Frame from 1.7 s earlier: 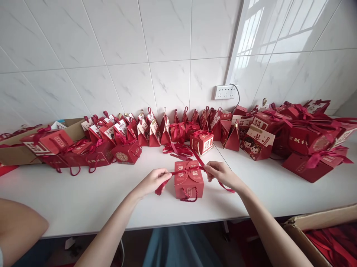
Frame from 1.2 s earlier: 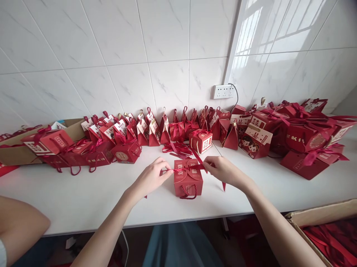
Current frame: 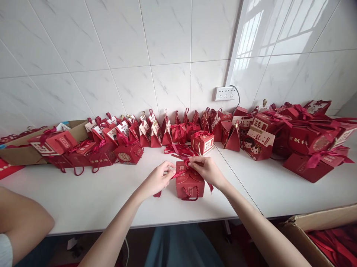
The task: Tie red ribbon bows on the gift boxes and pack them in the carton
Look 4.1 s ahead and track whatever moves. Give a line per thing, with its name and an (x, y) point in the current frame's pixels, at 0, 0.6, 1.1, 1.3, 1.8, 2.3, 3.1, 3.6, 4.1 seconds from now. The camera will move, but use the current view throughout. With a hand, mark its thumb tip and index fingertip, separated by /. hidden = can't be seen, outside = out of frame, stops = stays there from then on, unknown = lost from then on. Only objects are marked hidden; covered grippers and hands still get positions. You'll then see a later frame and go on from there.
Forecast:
left hand: (176, 171)/(175, 172) (180, 164)/(183, 170) (183, 160)/(183, 165) (182, 164)/(180, 167) (189, 160)/(189, 165) (185, 159)/(184, 159) (189, 167)/(191, 172) (185, 162)/(188, 168) (182, 164)/(180, 170)
right hand: (189, 163)/(185, 165) (190, 165)/(186, 167) (189, 166)/(188, 164) (190, 165)/(187, 166) (190, 167)/(187, 169) (190, 165)/(188, 168) (191, 164)/(190, 165) (191, 169)/(189, 170) (203, 167)/(196, 169)

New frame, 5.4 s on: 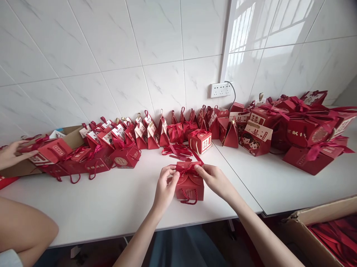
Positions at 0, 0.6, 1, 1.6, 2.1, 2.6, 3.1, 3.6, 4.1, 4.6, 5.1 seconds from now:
red gift box with rope handle: (190, 183) (190, 183) (190, 183) (185, 183) (175, 177) (175, 166) (176, 156) (180, 153) (179, 155) (179, 156) (178, 158)
red satin ribbon: (187, 170) (186, 169) (186, 170) (185, 172) (173, 168) (173, 156) (175, 153) (178, 151) (177, 152) (178, 154) (176, 155)
left hand: (177, 172)/(177, 178) (174, 171)/(176, 176) (171, 171)/(175, 175) (180, 178)/(168, 168) (158, 168)/(152, 164) (164, 152)/(164, 149) (163, 155)/(162, 154) (178, 189)/(180, 189) (167, 155)/(167, 150) (169, 157)/(170, 158) (167, 151)/(165, 153)
right hand: (194, 165)/(203, 178) (199, 170)/(204, 178) (204, 172)/(207, 179) (207, 171)/(205, 172) (195, 175)/(194, 168) (177, 174)/(178, 146) (177, 168)/(186, 143) (179, 163)/(188, 140) (180, 166)/(186, 141) (181, 169)/(185, 143) (181, 171)/(184, 143)

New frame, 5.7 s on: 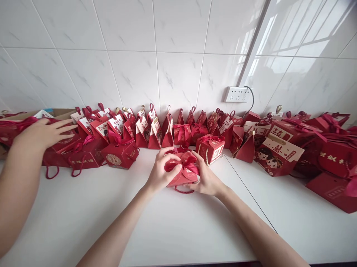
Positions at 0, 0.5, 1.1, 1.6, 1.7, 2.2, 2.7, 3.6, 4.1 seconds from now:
red gift box with rope handle: (184, 169) (182, 169) (181, 170) (182, 174) (186, 177) (186, 180) (185, 180) (183, 179) (182, 185)
left hand: (179, 164)/(178, 162) (180, 166)/(180, 166) (180, 165)/(179, 166) (176, 163)/(181, 164) (176, 164)/(183, 165) (180, 168)/(184, 167) (180, 165)/(178, 171) (180, 163)/(175, 171) (183, 170)/(179, 171)
right hand: (184, 186)/(191, 151) (192, 168)/(200, 175) (195, 181)/(208, 186) (205, 205)/(206, 218) (197, 208)/(192, 217) (192, 180)/(197, 188) (184, 184)/(180, 184) (190, 184)/(182, 183) (187, 191)/(176, 188)

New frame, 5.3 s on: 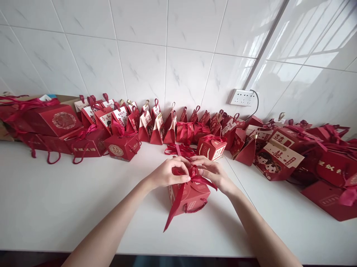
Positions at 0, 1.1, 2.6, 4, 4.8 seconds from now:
red gift box with rope handle: (189, 191) (187, 180) (189, 164) stops
red satin ribbon: (192, 177) (186, 166) (188, 162) (188, 162) (185, 163)
left hand: (191, 179)/(188, 180) (180, 159)/(174, 165) (181, 157)/(178, 159) (176, 157)/(177, 163) (175, 157)/(173, 164)
right hand: (198, 170)/(192, 166) (197, 160)/(200, 169) (199, 163)/(201, 167) (201, 157)/(202, 168) (187, 180)/(201, 150)

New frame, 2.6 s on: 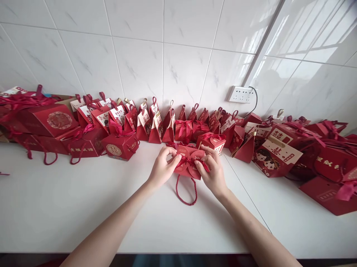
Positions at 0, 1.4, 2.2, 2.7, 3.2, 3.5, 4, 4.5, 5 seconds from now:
red gift box with rope handle: (187, 162) (188, 163) (187, 163) (188, 163) (186, 164) (186, 164) (188, 161) (192, 157) (196, 154)
red satin ribbon: (187, 160) (186, 160) (184, 161) (185, 161) (183, 163) (184, 163) (186, 161) (190, 157) (193, 153)
left hand: (180, 155)/(176, 158) (174, 156)/(175, 161) (173, 156)/(171, 163) (179, 164)/(182, 157) (177, 157)/(171, 165) (181, 158)/(174, 160) (181, 163)/(179, 162) (180, 157)/(179, 167) (177, 166)/(176, 172)
right hand: (197, 161)/(199, 166) (199, 156)/(200, 166) (186, 178)/(199, 148) (186, 177)/(200, 149) (185, 179)/(195, 151) (184, 179)/(193, 152) (184, 176)/(195, 150) (188, 170)/(200, 147) (192, 165)/(205, 145)

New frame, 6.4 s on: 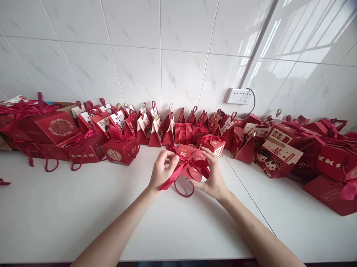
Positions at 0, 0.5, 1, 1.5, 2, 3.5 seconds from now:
right hand: (187, 179)/(200, 152) (186, 180)/(197, 152) (202, 161)/(202, 166) (205, 156)/(198, 160) (201, 168)/(208, 181) (189, 183)/(194, 151)

